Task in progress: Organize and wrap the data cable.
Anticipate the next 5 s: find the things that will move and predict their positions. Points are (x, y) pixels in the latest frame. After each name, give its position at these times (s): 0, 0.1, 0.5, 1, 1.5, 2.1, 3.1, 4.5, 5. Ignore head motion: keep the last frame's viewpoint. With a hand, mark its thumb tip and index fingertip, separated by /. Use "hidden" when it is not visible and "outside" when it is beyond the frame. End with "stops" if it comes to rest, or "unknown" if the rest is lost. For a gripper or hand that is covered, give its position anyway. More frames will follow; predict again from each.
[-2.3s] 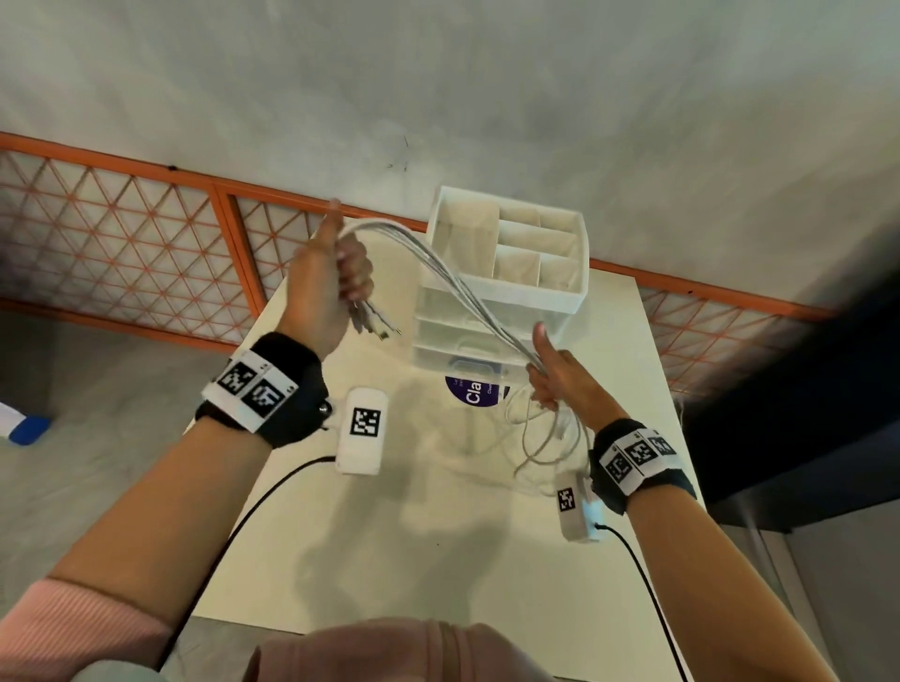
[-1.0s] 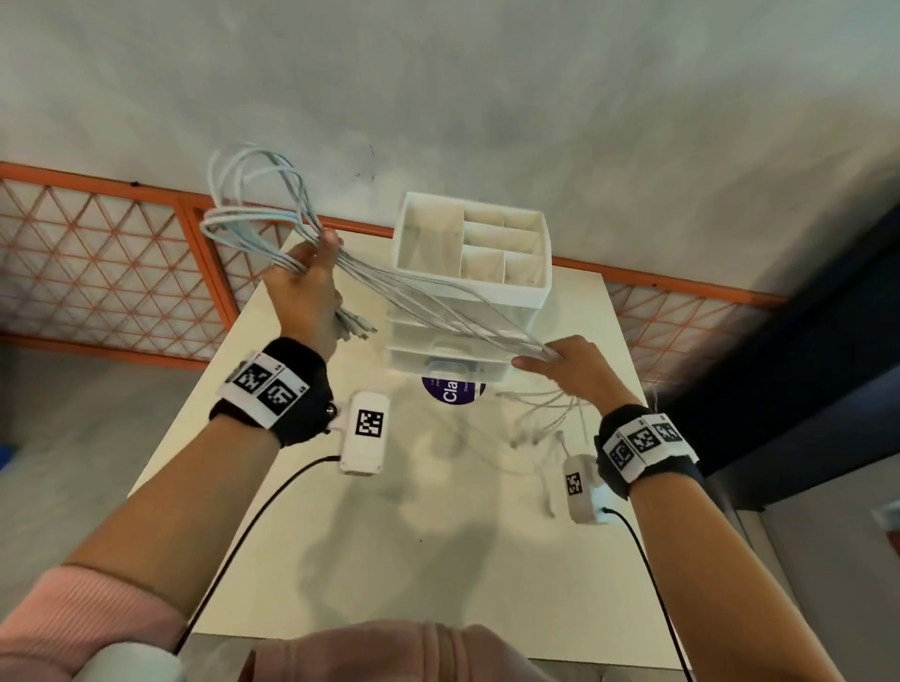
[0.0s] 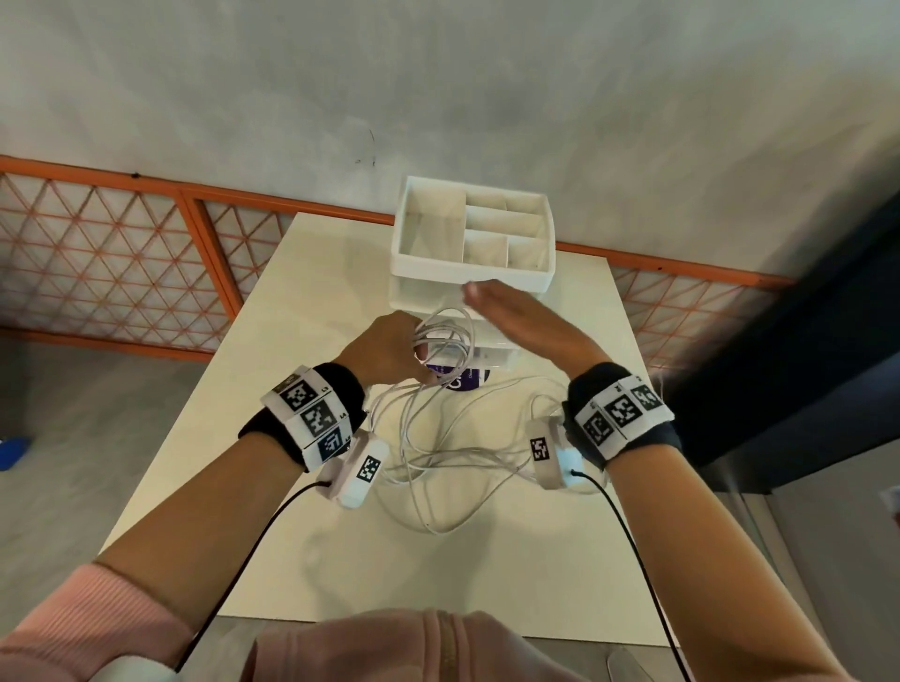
bundle of white data cables: (436, 380) (436, 381) (440, 357) (475, 278) (427, 318) (379, 319) (425, 308) (464, 331) (439, 296)
left hand: (433, 379)/(419, 359) (427, 384)/(414, 352) (438, 346)/(410, 333) (384, 224)/(379, 267) (444, 275)/(445, 304) (358, 239)/(373, 267) (446, 267)/(458, 299) (496, 323)/(465, 357) (456, 273)/(453, 305)
right hand: (463, 288)/(458, 292) (429, 323)/(429, 307) (461, 353)/(460, 342) (498, 261)/(495, 321) (434, 287)/(430, 334) (386, 342)/(391, 384) (439, 289)/(441, 293) (464, 267)/(494, 255) (473, 274)/(452, 267)

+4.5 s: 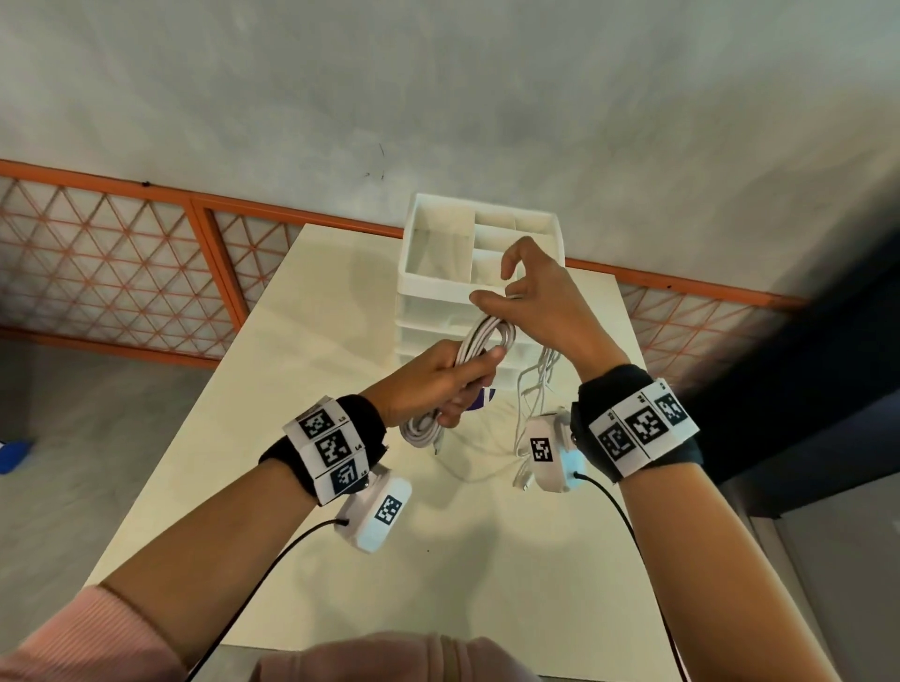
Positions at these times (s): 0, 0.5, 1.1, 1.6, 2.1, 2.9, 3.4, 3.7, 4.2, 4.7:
bundle of white data cables: (471, 359) (446, 322) (421, 328) (409, 313) (404, 325) (428, 302) (439, 348) (425, 350) (434, 372) (448, 382)
left hand: (504, 351)/(472, 387) (464, 299)/(460, 332) (442, 284)/(452, 322) (398, 263)/(415, 298) (386, 251)/(396, 274) (450, 257)/(448, 287) (477, 302)/(480, 352) (456, 326)/(438, 361) (452, 311)/(468, 382) (485, 370)/(460, 402)
right hand: (472, 292)/(503, 281) (481, 299)/(460, 291) (435, 321)/(451, 277) (420, 324)/(405, 326) (414, 390)/(396, 321) (446, 352)/(476, 316) (437, 380)/(466, 298) (465, 357)/(494, 314) (454, 314)/(473, 351) (458, 302)/(492, 294)

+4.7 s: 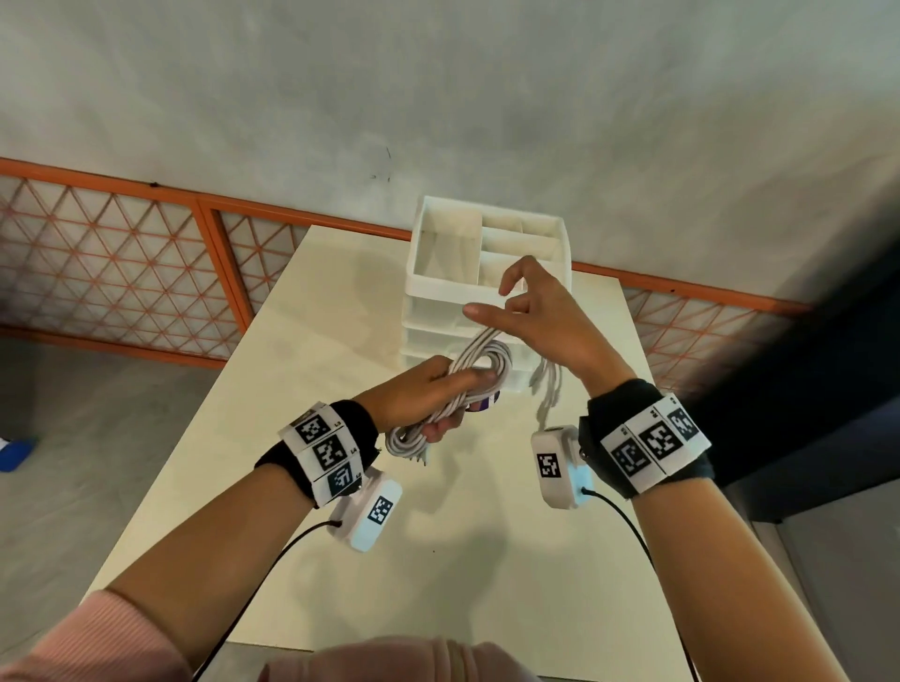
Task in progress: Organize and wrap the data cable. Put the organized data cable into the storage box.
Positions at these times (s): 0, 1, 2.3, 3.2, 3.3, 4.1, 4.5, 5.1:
bundle of white data cables: (457, 382) (459, 348) (453, 358) (469, 343) (464, 343) (442, 386) (449, 384) (504, 413)
left hand: (494, 371)/(469, 403) (481, 310)/(506, 323) (484, 329)/(494, 349) (493, 317)/(488, 330) (489, 318)/(483, 329) (406, 273)/(423, 322) (418, 275)/(436, 321) (458, 330)/(482, 351)
right hand: (469, 304)/(501, 296) (489, 331)/(475, 312) (483, 342)/(482, 295) (447, 392)/(446, 388) (441, 386)/(449, 384) (427, 422)/(442, 423) (422, 409)/(435, 411) (487, 398)/(494, 433)

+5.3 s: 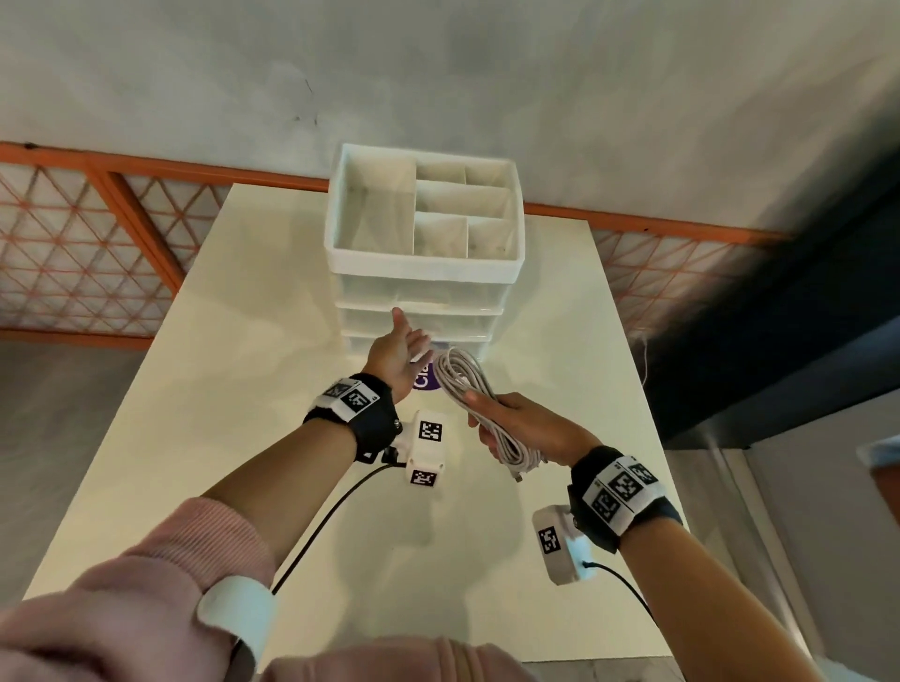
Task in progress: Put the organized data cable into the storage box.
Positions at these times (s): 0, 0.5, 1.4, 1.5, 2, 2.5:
bundle of white data cables: (484, 408) (511, 390) (444, 347) (444, 348) (437, 342) (451, 334)
clear plastic drawer: (416, 326) (418, 336) (402, 354) (402, 353) (403, 351) (410, 335)
left hand: (401, 309)/(421, 328) (406, 342)/(425, 362) (404, 370)/(428, 382) (405, 370)/(428, 383) (405, 368)/(426, 381) (408, 348)/(430, 362)
right hand: (463, 392)/(472, 429) (492, 380)/(489, 410) (405, 324)/(419, 357) (406, 319)/(422, 350) (407, 323)/(445, 325) (494, 410)/(500, 394)

